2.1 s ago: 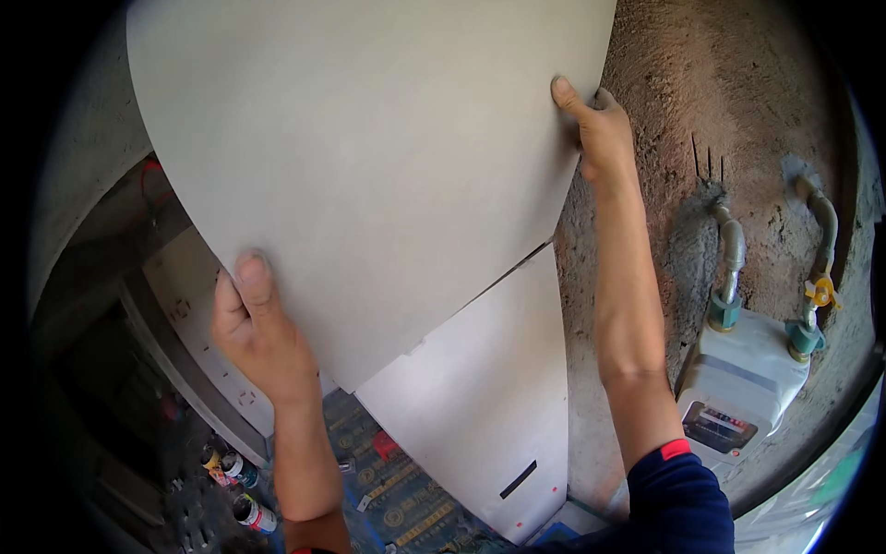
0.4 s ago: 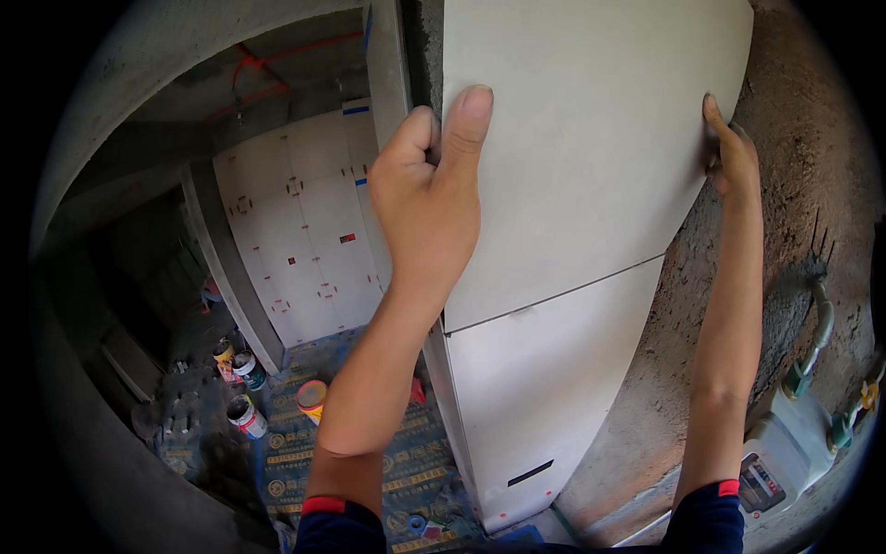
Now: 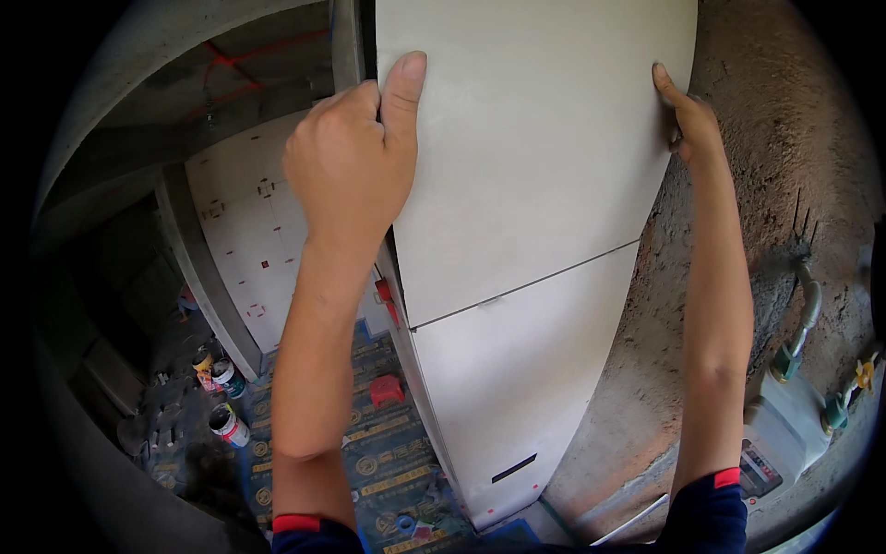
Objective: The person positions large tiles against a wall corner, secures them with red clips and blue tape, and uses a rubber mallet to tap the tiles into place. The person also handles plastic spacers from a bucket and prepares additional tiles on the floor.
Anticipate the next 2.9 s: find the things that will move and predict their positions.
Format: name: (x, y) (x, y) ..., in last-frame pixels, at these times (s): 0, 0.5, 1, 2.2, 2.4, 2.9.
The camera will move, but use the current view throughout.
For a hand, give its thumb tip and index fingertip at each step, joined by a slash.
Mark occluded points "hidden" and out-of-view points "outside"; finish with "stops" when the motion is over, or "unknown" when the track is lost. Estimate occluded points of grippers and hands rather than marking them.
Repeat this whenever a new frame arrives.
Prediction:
large off-white tile: (540, 111) (520, 78) (515, 86) (499, 121) (499, 88) (555, 410)
left hand: (428, 72)/(369, 148) (412, 86)/(355, 133) (399, 94)/(355, 123) (431, 110)/(369, 58) (424, 125)/(359, 72) (420, 120)/(362, 72)
right hand: (653, 71)/(681, 104) (619, 114)/(658, 110) (609, 124)/(654, 126) (539, 60)/(589, 50) (559, 27)/(615, 30) outside

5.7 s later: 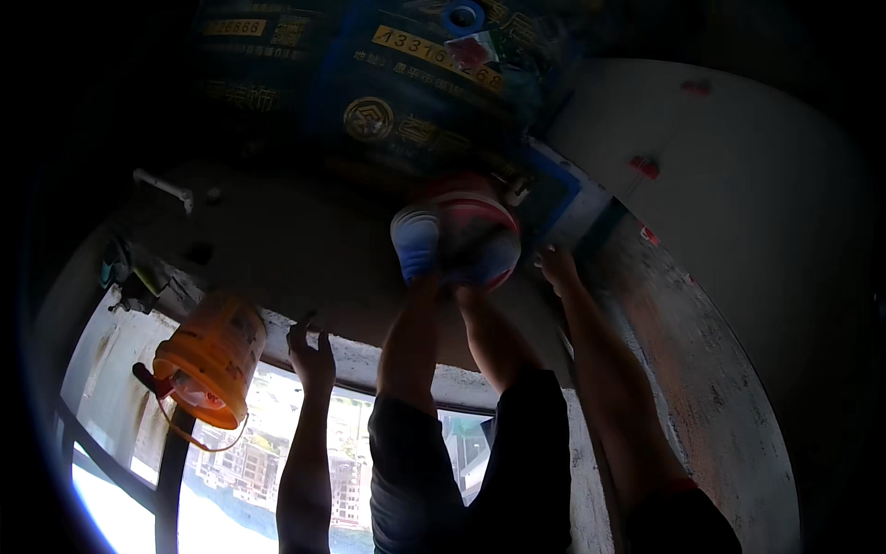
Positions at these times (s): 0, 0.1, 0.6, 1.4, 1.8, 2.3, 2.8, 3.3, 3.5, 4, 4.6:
white rubber mallet: (512, 191) (512, 191) (512, 191) (378, 153) (321, 242) (333, 254) (350, 218) (373, 209) (379, 215) (365, 205) (434, 241)
teal rag: (518, 83) (518, 83) (518, 83) (518, 83) (518, 83) (518, 83) (452, 112) (357, 130) (349, 126) (397, 104) (391, 148)
left hand: (321, 337)/(306, 316) (328, 310)/(323, 297) (355, 253)/(352, 251) (386, 165)/(375, 172) (325, 260)/(314, 268) (339, 262)/(333, 271) (346, 229)/(338, 236) (364, 226)/(354, 225) (366, 234)/(355, 233) (353, 218)/(345, 217) (406, 267)/(396, 256)
right hand: (527, 252)/(527, 249) (534, 229)/(535, 226) (496, 210)/(508, 214) (471, 117)/(477, 111) (499, 113)/(518, 104) (491, 115)/(500, 102) (468, 104)/(462, 101) (379, 183)/(375, 168) (368, 168)/(366, 153) (405, 101)/(393, 109) (397, 157)/(406, 156)

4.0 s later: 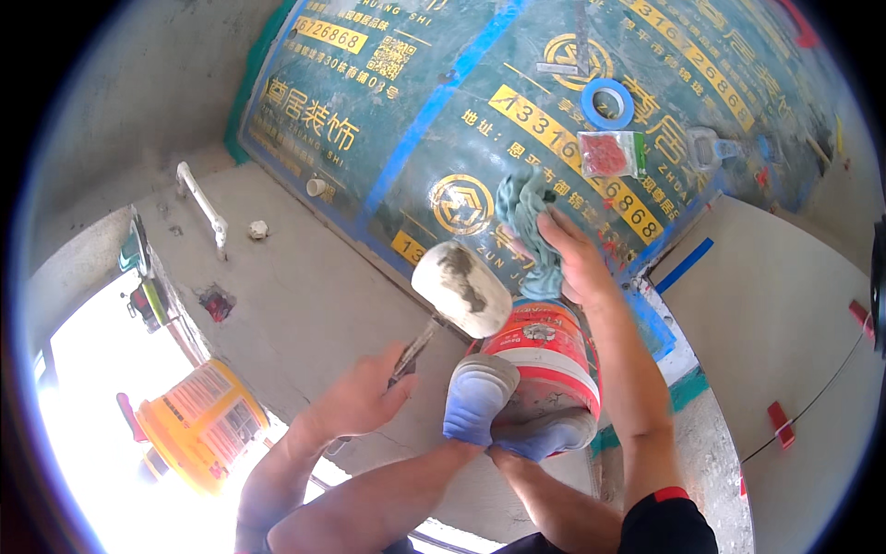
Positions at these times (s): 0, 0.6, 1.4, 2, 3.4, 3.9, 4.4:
white rubber mallet: (440, 317) (508, 393) (493, 455) (483, 465) (407, 443) (389, 479) outside
teal rag: (529, 226) (506, 344) (495, 490) (506, 490) outside (598, 538) outside
left hand: (415, 382)/(404, 370) (466, 475)/(458, 449) (422, 553)/(418, 527) outside/(408, 548) outside outside unknown
right hand: (539, 219)/(517, 221) (510, 347)/(522, 330) (465, 492)/(478, 462) (465, 495)/(482, 480) outside (581, 538)/(586, 533) outside

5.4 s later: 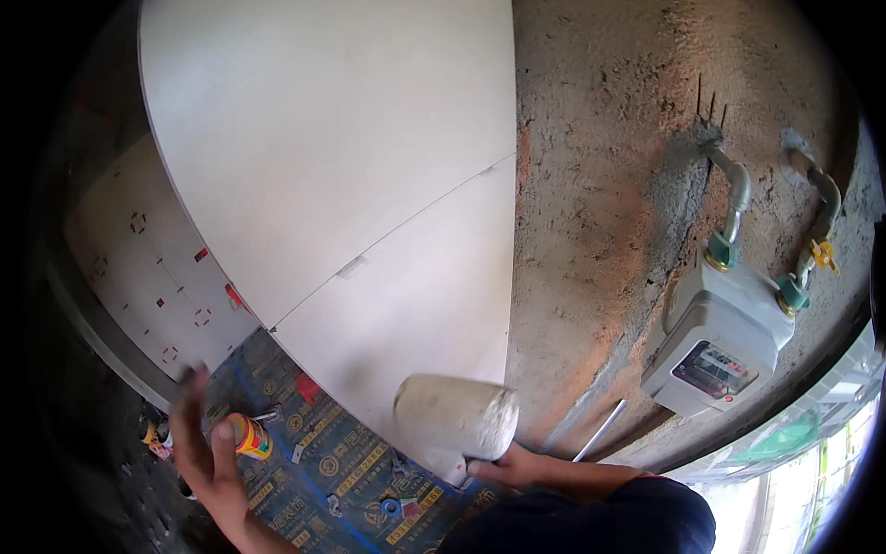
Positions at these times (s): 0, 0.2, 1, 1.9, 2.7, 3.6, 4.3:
white rubber mallet: (461, 432) (521, 359) (549, 144) (485, 190) (498, 101) outside outside
left hand: (235, 420)/(193, 375) (292, 295)/(221, 259) (251, 46)/(200, 32) (255, 43)/outside outside/(195, 2) outside outside
right hand: (468, 465)/(464, 457) (520, 393)/(507, 398) (542, 194)/(523, 221) (477, 245)/(467, 266) (498, 169)/(481, 217) outside/(476, 2) outside

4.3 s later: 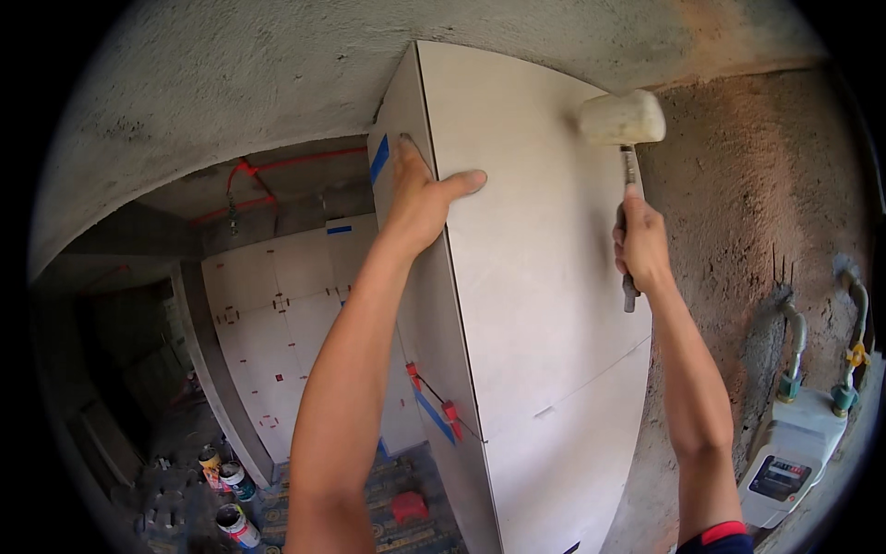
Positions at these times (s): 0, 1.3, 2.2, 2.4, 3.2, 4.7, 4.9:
white rubber mallet: (626, 150) (587, 131) (606, 128) (575, 148) (623, 360) (590, 391) (607, 379)
right hand: (635, 187)/(626, 227) (615, 163)/(606, 210) (605, 182)/(602, 225) (586, 192)/(591, 233) (622, 399)/(602, 425) (597, 414)/(592, 432) (608, 401)/(600, 425)

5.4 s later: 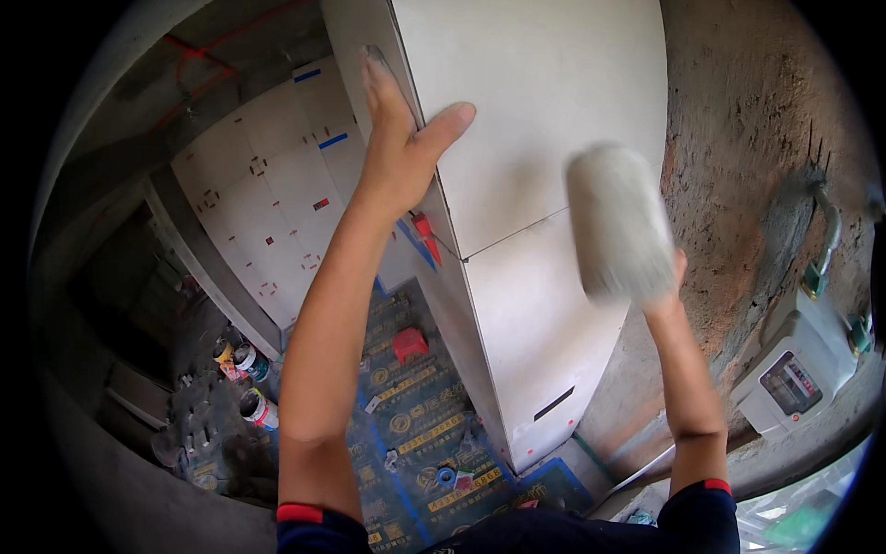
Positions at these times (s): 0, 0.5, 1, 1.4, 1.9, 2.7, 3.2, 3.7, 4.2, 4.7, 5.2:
white rubber mallet: (623, 242) (608, 198) (631, 82) outside outside (681, 11) (686, 127) (626, 151) (684, 225) (660, 240) (552, 202)
left hand: (474, 108)/(376, 55) (468, 112)/(375, 58) outside outside outside outside outside outside (476, 241)/(398, 175) (474, 244)/(398, 184) (475, 237)/(396, 179)
right hand: (618, 235)/(631, 237) (620, 236)/(602, 262) (670, 129)/(652, 184) outside/(627, 24) outside/(629, 13) (675, 48)/(654, 80) (662, 155)/(634, 181) (627, 192)/(605, 217) (656, 249)/(628, 269) (618, 259)/(599, 267) (566, 243)/(561, 252)

